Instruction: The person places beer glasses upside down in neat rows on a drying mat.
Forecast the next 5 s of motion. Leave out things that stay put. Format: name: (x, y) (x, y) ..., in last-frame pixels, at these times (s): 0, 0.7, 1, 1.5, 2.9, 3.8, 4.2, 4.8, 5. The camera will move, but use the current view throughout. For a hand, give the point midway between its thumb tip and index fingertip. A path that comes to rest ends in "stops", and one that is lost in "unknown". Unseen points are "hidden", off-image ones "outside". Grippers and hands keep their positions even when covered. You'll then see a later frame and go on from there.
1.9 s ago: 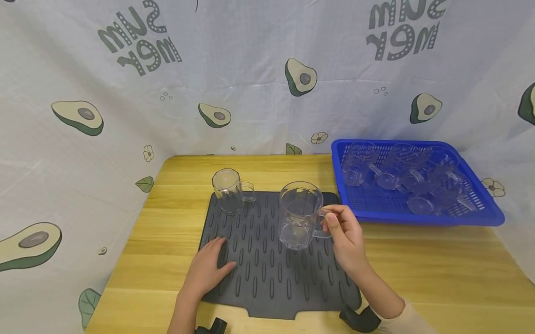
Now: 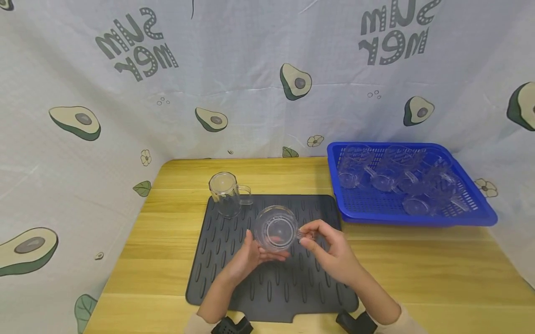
clear beer glass with handle: (277, 229) (269, 247) (266, 253) (265, 260) (269, 270) (274, 268) (273, 262) (272, 257) (273, 257)
left hand: (276, 235) (273, 234) (270, 231) (269, 231) (281, 241) (285, 250) stops
right hand: (311, 239) (302, 260) (298, 270) (297, 284) (298, 269) (301, 251) stops

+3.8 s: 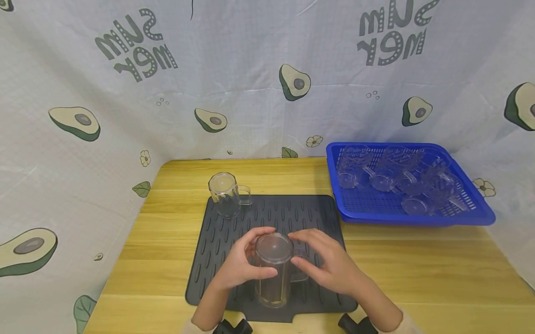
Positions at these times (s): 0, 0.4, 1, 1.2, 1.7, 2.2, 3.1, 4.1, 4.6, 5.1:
clear beer glass with handle: (273, 268) (272, 262) (272, 257) (273, 257) (273, 254) (273, 242) (270, 213) (269, 201) stops
left hand: (284, 250) (282, 251) (282, 249) (284, 249) (284, 246) (279, 233) (274, 203) (272, 193) (270, 189) (266, 193)
right hand: (301, 251) (302, 249) (302, 251) (303, 251) (304, 249) (303, 240) (296, 213) (293, 200) (294, 197) (294, 195)

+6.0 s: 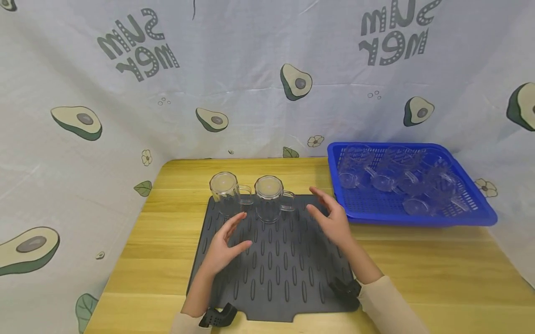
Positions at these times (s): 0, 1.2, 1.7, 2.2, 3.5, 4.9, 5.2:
clear beer glass with handle: (430, 196) (430, 196) (430, 196) (430, 196) (430, 195) (450, 187) (453, 185)
left hand: (256, 229) (239, 253) (241, 255) unknown
right hand: (320, 198) (385, 196) (431, 193) (471, 196) (464, 201) (485, 193) (492, 192)

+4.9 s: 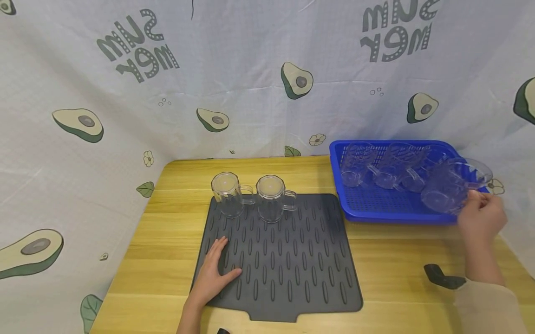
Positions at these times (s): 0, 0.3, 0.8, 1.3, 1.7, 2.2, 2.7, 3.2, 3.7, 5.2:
clear beer glass with handle: (455, 186) (458, 183) (454, 182) (447, 180) (441, 179) (426, 178) (408, 182) (384, 189) (353, 198) (292, 222)
right hand: (491, 191) (498, 190) (499, 187) (491, 185) (486, 185) (468, 186) (450, 190) (423, 196) (391, 205) (324, 225)

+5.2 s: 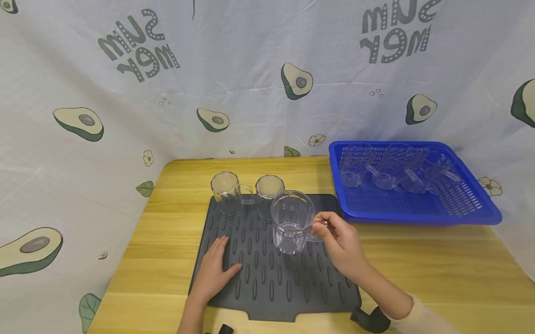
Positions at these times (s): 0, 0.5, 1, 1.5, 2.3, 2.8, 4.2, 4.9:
clear beer glass with handle: (292, 222) (289, 224) (291, 225) (280, 240) (278, 256) (281, 265) (283, 265) (282, 253)
left hand: (243, 252) (273, 243) (285, 241) (279, 230) (283, 232) (289, 240) stops
right hand: (323, 225) (321, 226) (321, 229) (312, 245) (305, 266) (308, 277) (314, 249) (315, 241)

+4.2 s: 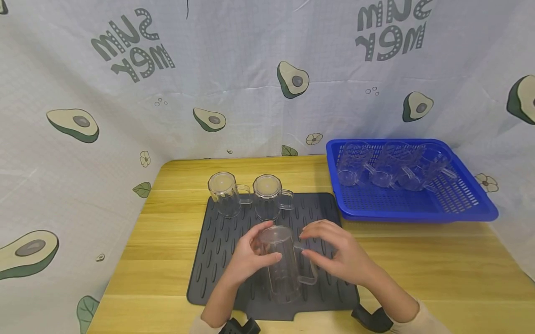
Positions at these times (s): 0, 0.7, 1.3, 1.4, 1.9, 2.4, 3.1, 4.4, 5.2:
clear beer glass with handle: (281, 264) (280, 252) (278, 244) (279, 243) (284, 240) (292, 235) (305, 212) (310, 200) (308, 201)
left hand: (286, 239) (284, 237) (286, 236) (287, 236) (293, 234) (303, 227) (317, 204) (323, 190) (297, 210)
right hand: (311, 249) (312, 240) (314, 241) (314, 242) (316, 243) (322, 240) (334, 214) (336, 202) (349, 198)

